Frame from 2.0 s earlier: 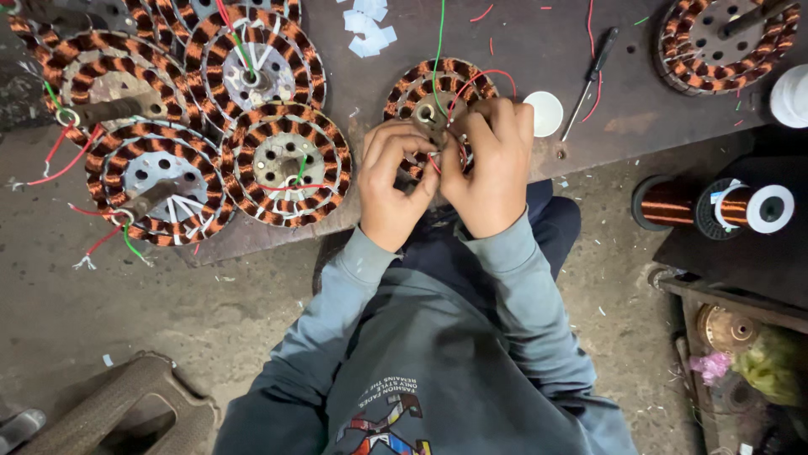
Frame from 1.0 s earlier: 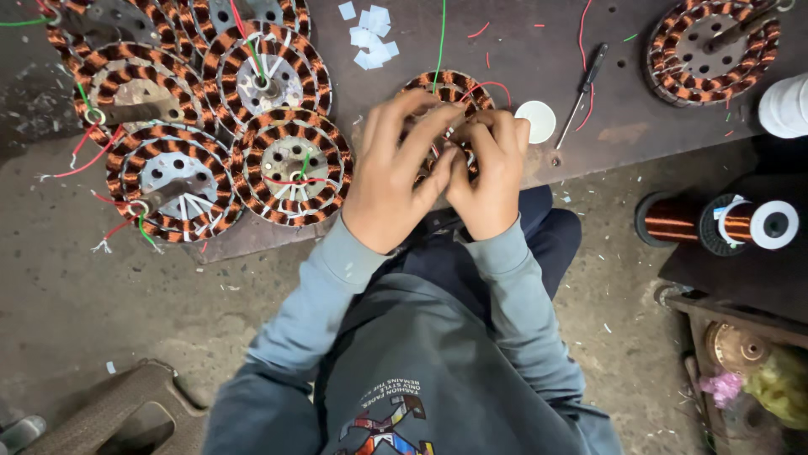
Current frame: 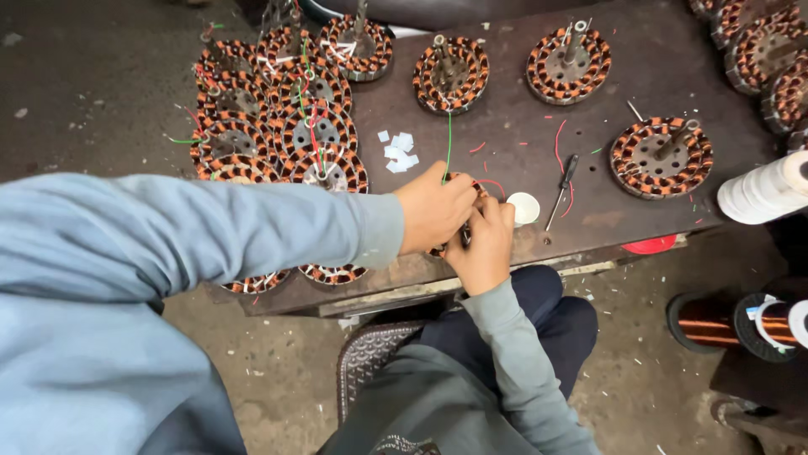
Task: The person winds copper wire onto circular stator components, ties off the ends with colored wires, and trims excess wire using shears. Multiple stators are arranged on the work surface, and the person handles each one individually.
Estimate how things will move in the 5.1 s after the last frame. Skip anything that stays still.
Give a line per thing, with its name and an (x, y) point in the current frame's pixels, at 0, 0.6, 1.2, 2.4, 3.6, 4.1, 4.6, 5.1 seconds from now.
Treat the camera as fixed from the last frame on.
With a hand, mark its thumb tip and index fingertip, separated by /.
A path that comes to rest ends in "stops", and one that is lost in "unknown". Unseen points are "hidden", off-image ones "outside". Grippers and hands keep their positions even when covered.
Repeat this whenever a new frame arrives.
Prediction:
copper-wound stator with red and green leads: (457, 215) (444, 216) (445, 221) (441, 204) (448, 205) (440, 202) (448, 213) (448, 213)
red lead wire: (491, 183) (491, 183) hidden hidden (463, 194) (447, 164) (459, 235) (441, 244)
left hand: (440, 223)/(449, 201) (436, 199)/(429, 189) (435, 203)/(429, 193) (431, 215)/(420, 206) (426, 213)/(418, 205) (441, 220)/(431, 189) (439, 253)/(440, 241) (433, 242)/(435, 227)
right hand: (454, 226)/(458, 213) (452, 233)/(455, 214) (440, 206)/(436, 188) (414, 164)/(423, 164) (483, 202)/(473, 180) (457, 209)/(443, 185) (473, 223)/(479, 204) (447, 246)/(447, 242)

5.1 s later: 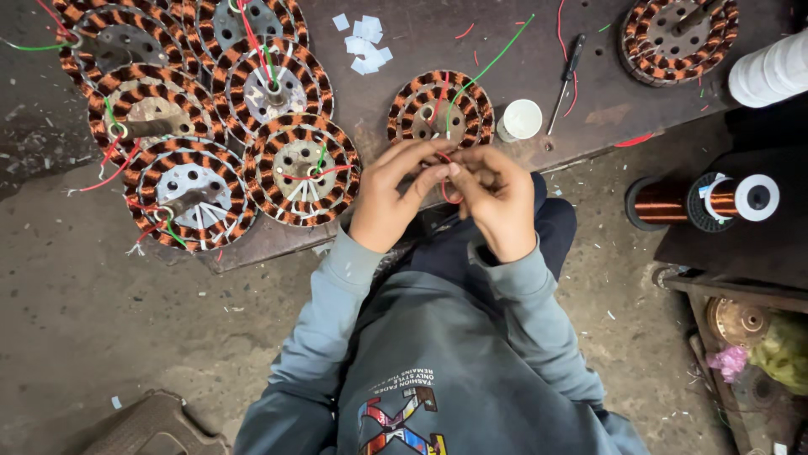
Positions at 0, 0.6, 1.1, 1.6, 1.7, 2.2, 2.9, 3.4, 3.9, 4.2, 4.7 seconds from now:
red lead wire: (446, 167) (460, 182) (446, 192) (441, 189) (441, 191) (439, 190) (435, 188) (428, 186) (429, 184) (429, 177) (431, 177)
left hand: (440, 167)/(440, 145) (448, 178)/(457, 153) (430, 188)/(436, 171) (430, 187)/(434, 170) (429, 187)/(435, 170) (430, 188)/(436, 169) (431, 187)/(434, 171) (430, 184)/(433, 170) (432, 184)/(433, 171) (427, 182)/(430, 159) (435, 190)/(438, 156)
right hand: (452, 168)/(451, 162) (484, 149)/(487, 148) (465, 169)/(472, 163) (463, 161)/(473, 160) (462, 163)/(472, 164) (462, 162)/(472, 161) (457, 156)/(469, 159) (455, 157)/(463, 154) (457, 156)/(463, 149) (451, 157)/(461, 152) (460, 165)/(468, 151)

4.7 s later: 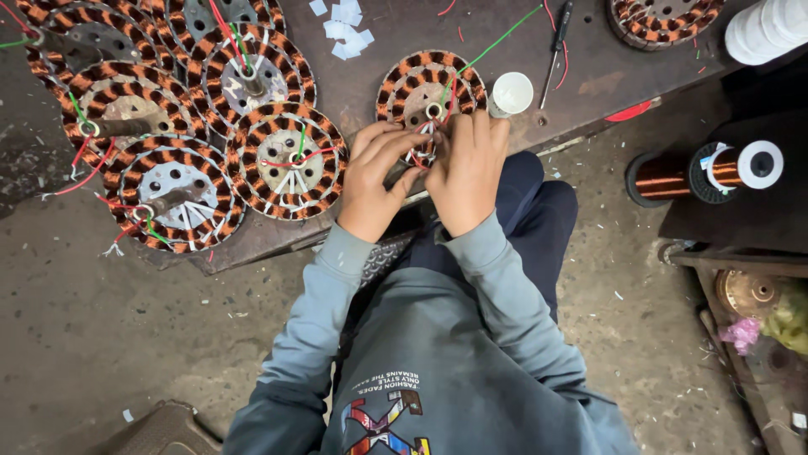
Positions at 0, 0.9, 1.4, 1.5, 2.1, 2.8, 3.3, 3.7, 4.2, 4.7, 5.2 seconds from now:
red lead wire: (417, 158) (421, 153) (421, 139) (423, 132) (417, 121) (416, 119) (415, 130) (422, 124) (432, 115) (423, 101) (421, 113)
left hand: (422, 171)/(421, 135) (428, 167)/(418, 131) (426, 171)/(418, 119) (409, 158)/(402, 100) (415, 73)/(405, 39) (411, 69)/(400, 35) stops
right hand: (444, 144)/(451, 128) (448, 129)/(451, 122) (450, 128)/(454, 111) (453, 120)/(457, 104) (444, 113)/(449, 99) (443, 113)/(446, 99) (447, 111)/(451, 97) (438, 113)/(444, 84) (460, 120)/(447, 101) (447, 116)/(442, 105) (440, 124)/(437, 114)

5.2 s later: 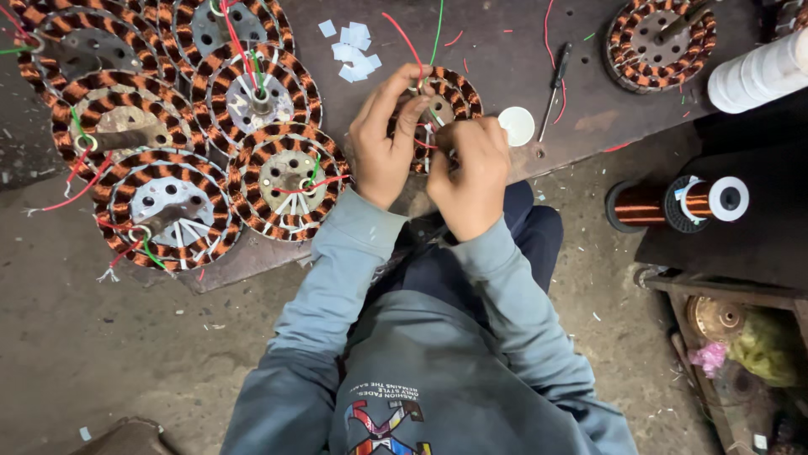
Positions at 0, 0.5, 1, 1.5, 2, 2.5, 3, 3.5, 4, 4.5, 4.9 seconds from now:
copper-wound stator with red and green leads: (431, 119) (434, 120) (430, 120) (431, 123) (434, 124) (445, 108) (447, 102) (447, 103) (444, 107) stops
red lead wire: (427, 143) (436, 130) (428, 125) (431, 129) (431, 125) (443, 113) (454, 103) (464, 93) (442, 104) (441, 120) (439, 120)
left hand: (423, 96)/(416, 67) (418, 96)/(416, 68) (412, 95)/(416, 70) (412, 97)/(415, 74) (415, 101)/(419, 78) (421, 79)/(424, 55) (438, 74)/(440, 51) (434, 71)/(439, 46) (426, 74)/(431, 51) (420, 82)/(425, 59) (420, 83)/(426, 64)
right hand: (444, 155)/(444, 145) (456, 145)/(456, 133) (457, 153)/(454, 130) (450, 144)/(448, 125) (450, 145)/(451, 131) (435, 138)/(443, 97) (458, 137)/(475, 108) (467, 109)/(486, 98) (462, 121)/(460, 98) (448, 129)/(453, 121) (454, 132)/(460, 122)

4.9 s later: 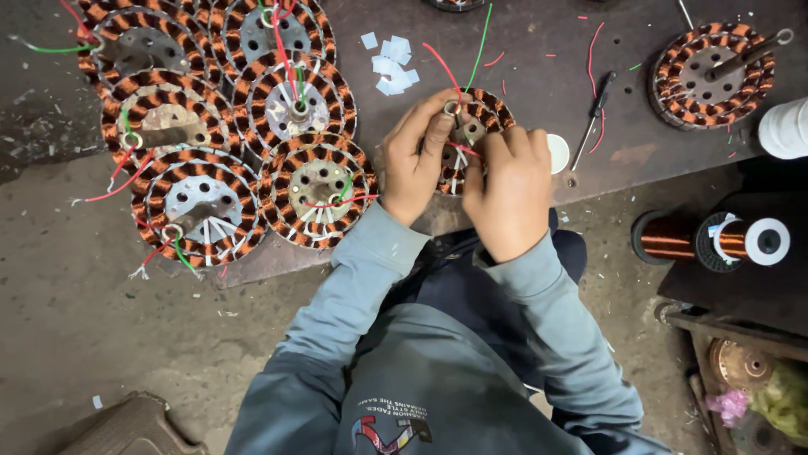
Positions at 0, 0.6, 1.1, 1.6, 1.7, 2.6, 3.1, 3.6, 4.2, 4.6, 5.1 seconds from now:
red lead wire: (463, 149) (461, 158) (463, 163) (464, 169) (464, 170) (459, 165) (498, 164) (506, 175) (510, 171) (469, 167) (471, 175)
left hand: (448, 112)/(457, 93) (446, 125)/(453, 110) (439, 125)/(448, 113) (446, 125)/(450, 109) (447, 124)/(453, 108) (450, 121)/(456, 105) (453, 120)/(451, 100) (478, 153)/(480, 134) (469, 132)/(464, 146) (446, 160)/(441, 160) (450, 160)/(444, 146)
right hand: (477, 162)/(484, 154) (479, 176)/(483, 159) (470, 169)/(474, 161) (477, 176)/(481, 160) (478, 178)/(482, 162) (475, 162)/(477, 152) (513, 179)/(517, 174) (524, 170)/(532, 165) (561, 169)/(594, 121) (456, 174)/(483, 129) (478, 178)/(485, 163)

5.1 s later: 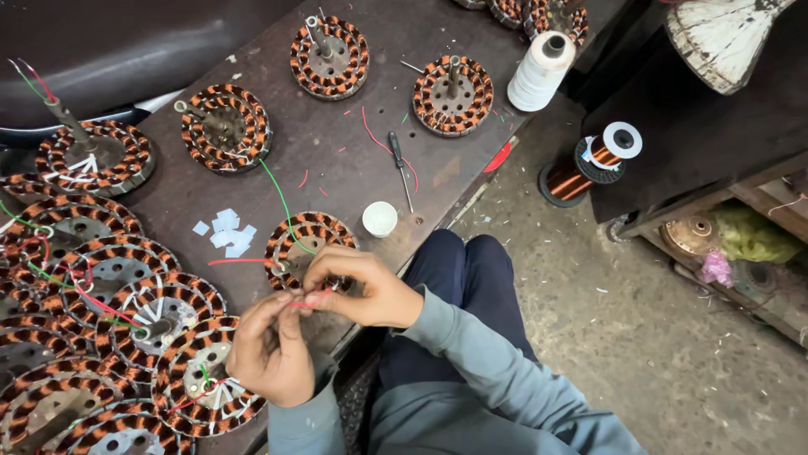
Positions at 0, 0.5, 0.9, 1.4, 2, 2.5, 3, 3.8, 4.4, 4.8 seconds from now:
copper-wound stator with red and green leads: (311, 254) (311, 254) (311, 254) (311, 254) (314, 271) (320, 269) (322, 267) (328, 266) stops
red lead wire: (309, 303) (297, 288) (308, 287) (312, 283) (336, 288) (331, 283) (312, 267) hidden hidden (322, 277)
left hand: (289, 304)/(278, 298) (270, 287)/(260, 277) (274, 283)/(264, 270) (285, 277)/(272, 270) (295, 281)/(280, 271) (303, 286)/(265, 273) (329, 284)/(287, 274) (331, 293)/(304, 285) stops
right hand: (312, 303)/(311, 290) (315, 296)/(317, 287) (332, 297)/(336, 293) (336, 294)/(344, 290) (353, 298)/(362, 289) (350, 283)/(348, 270) (323, 266)/(327, 262) (338, 295)/(326, 275) (333, 288)/(321, 272) (337, 290)/(332, 285)

